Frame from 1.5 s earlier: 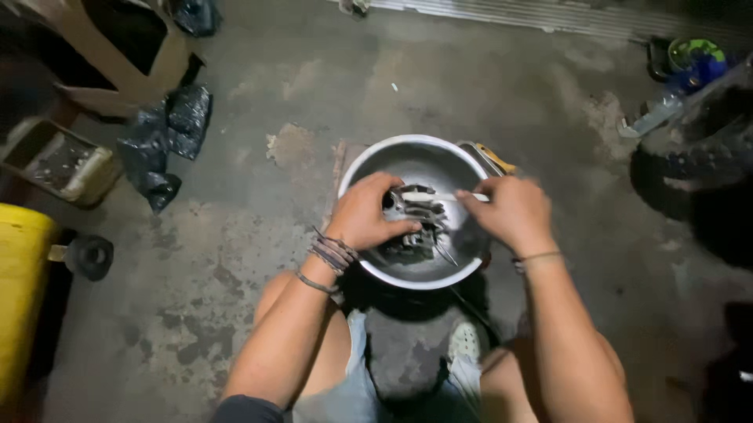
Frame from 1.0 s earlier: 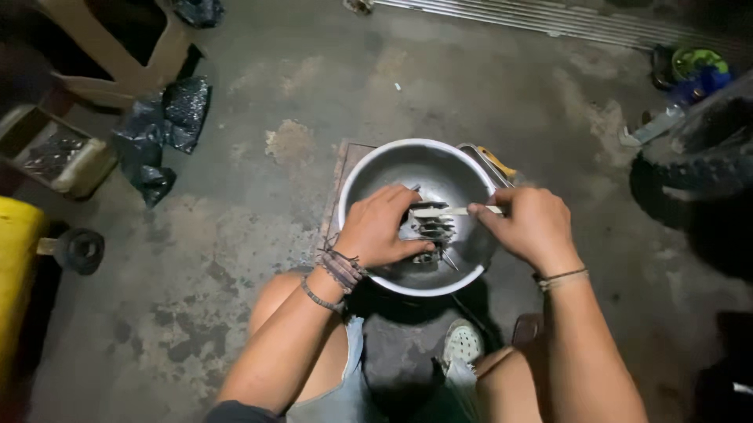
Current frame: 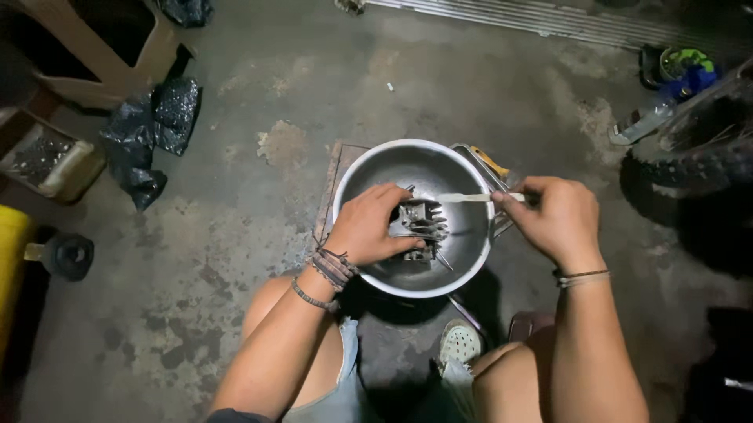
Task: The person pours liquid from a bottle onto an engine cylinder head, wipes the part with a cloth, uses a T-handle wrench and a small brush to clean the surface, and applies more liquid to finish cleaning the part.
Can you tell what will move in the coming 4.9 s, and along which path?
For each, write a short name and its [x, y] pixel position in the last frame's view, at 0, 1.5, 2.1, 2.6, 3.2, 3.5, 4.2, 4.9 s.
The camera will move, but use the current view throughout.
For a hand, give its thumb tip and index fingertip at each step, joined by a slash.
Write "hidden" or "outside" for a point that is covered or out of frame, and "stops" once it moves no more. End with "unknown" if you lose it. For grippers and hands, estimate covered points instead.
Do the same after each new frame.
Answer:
white toothbrush: [485, 197] [474, 194] [464, 187] [465, 209] [484, 215] [473, 222] [491, 232] [472, 252]
left hand: [417, 244]/[410, 198] [408, 235]/[401, 192] [410, 235]/[405, 192] [414, 247]/[416, 203] [409, 249]/[410, 203] [411, 254]/[413, 208] [403, 262]/[406, 216] [401, 262]/[404, 217]
right hand: [493, 199]/[506, 199] [484, 195]/[494, 194] [474, 190]/[484, 184] [471, 209]/[485, 206] [495, 217]/[503, 217] [482, 227]/[490, 224] [506, 238]/[504, 236] [483, 256]/[473, 254]

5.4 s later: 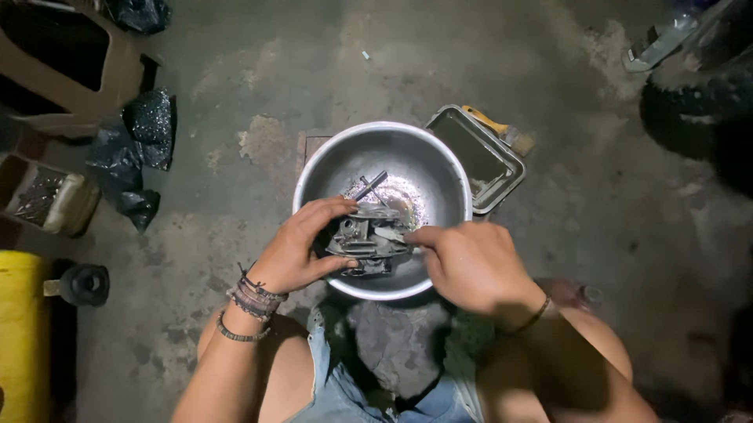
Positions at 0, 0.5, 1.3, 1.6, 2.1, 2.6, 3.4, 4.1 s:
finned metal engine cylinder head: [371, 240] [374, 239] [383, 230] stops
white toothbrush: [424, 244] [455, 203] [408, 185] [418, 202] [398, 264] [411, 259] [417, 253] [432, 245]
left hand: [357, 266]/[353, 213] [361, 264]/[356, 213] [364, 260]/[361, 210] [359, 262]/[362, 204] stops
right hand: [426, 256]/[415, 253] [462, 220]/[450, 197] [426, 205]/[423, 202] [444, 212]/[435, 206] [406, 297]/[399, 272] [401, 267]/[397, 263] [411, 255]/[409, 262] [433, 247]/[421, 260]

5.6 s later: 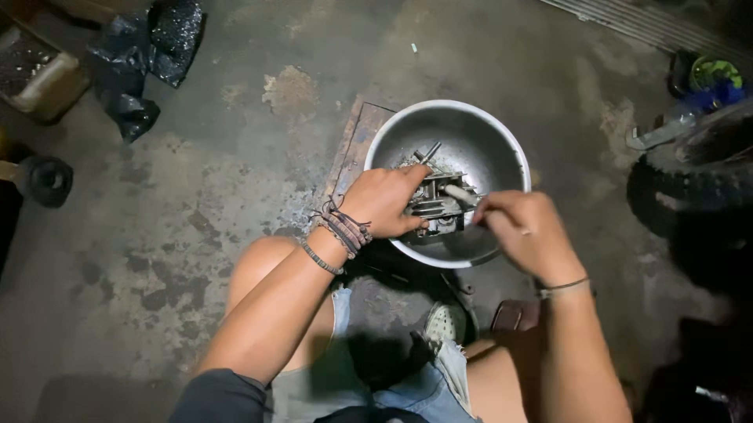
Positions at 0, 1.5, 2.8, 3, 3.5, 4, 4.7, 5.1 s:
white toothbrush: [487, 209] [504, 208] [485, 171] [491, 173] [534, 161] [479, 186] [518, 201] [505, 191]
left hand: [421, 223]/[424, 178] [443, 223]/[443, 174] [437, 231]/[440, 179] [436, 230]/[439, 179] [434, 230]/[437, 178] [421, 232]/[437, 181] [413, 231]/[436, 185] [410, 226]/[433, 178]
right hand: [494, 217]/[480, 227] [507, 211]/[492, 207] [487, 165]/[489, 165] [489, 170]/[490, 166] [518, 158]/[518, 156] [474, 186]/[472, 184] [508, 194]/[502, 191] [498, 187]/[489, 183]

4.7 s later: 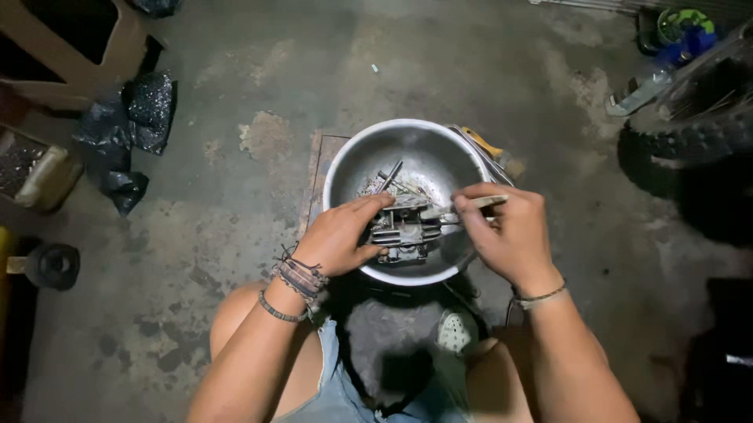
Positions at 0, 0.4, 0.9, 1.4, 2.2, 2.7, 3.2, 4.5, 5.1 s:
white toothbrush: [465, 207] [450, 200] [439, 204] [436, 205] [428, 206] [410, 223] [457, 200] [501, 176] [454, 200]
left hand: [379, 253]/[391, 204] [376, 249]/[388, 197] [381, 248]/[385, 194] [383, 250]/[380, 182] [387, 251]/[370, 163] [386, 252]/[366, 160] [385, 251]/[370, 163] [381, 249]/[384, 191] [382, 247]/[384, 192]
right hand: [454, 203]/[448, 200] [441, 197]/[433, 195] [439, 199]/[434, 195] [430, 200]/[425, 200] [418, 202]/[415, 199] [409, 219]/[402, 216] [430, 202]/[422, 195] [487, 171]/[483, 172] [450, 191]/[448, 190]

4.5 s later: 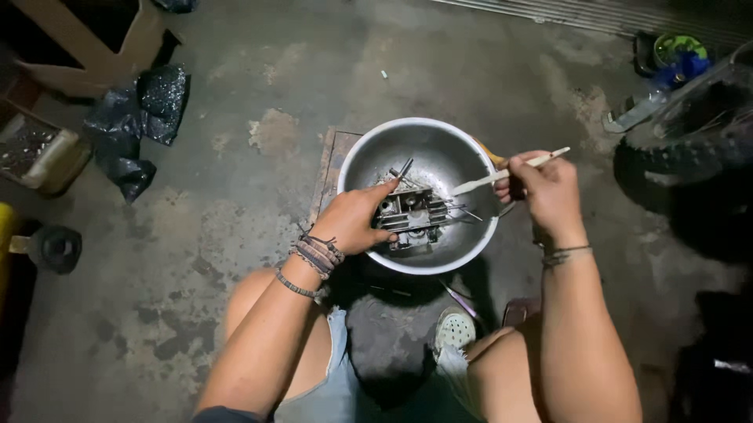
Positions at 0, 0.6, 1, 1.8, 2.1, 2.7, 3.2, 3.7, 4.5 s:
white toothbrush: [509, 172] [465, 190] [459, 194] [446, 200] [461, 196] [526, 175] [518, 183] [521, 201] [468, 219]
left hand: [392, 237]/[397, 182] [393, 235]/[397, 183] [392, 236]/[396, 184] [395, 235]/[398, 184] [392, 235]/[397, 184] [392, 241]/[397, 186] [404, 245]/[412, 197] [403, 241]/[411, 192] [398, 241]/[408, 190]
right hand: [496, 167]/[492, 167] [463, 181]/[460, 181] [450, 189]/[446, 188] [450, 195]/[446, 194] [467, 186]/[462, 183] [524, 169]/[519, 168] [523, 183]/[514, 176] [524, 198]/[515, 194] [489, 217]/[487, 213]

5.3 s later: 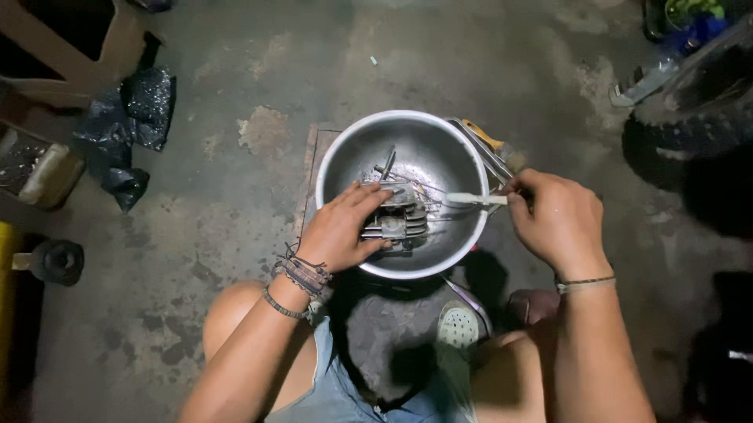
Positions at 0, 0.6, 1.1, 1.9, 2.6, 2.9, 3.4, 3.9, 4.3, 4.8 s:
white toothbrush: [497, 200] [447, 192] hidden hidden hidden hidden hidden hidden hidden hidden
clear plastic bottle with red cap: hidden hidden [488, 239] [594, 176] [541, 238] [544, 231] [552, 224] stops
right hand: [509, 200]/[513, 195] [475, 171]/[470, 155] [483, 245]/[486, 232] [577, 159]/[598, 174] [496, 223]/[510, 226] [495, 220]/[505, 217] [496, 213]/[516, 218] [492, 217]/[516, 223] [497, 215]/[514, 226] [490, 223]/[504, 221]

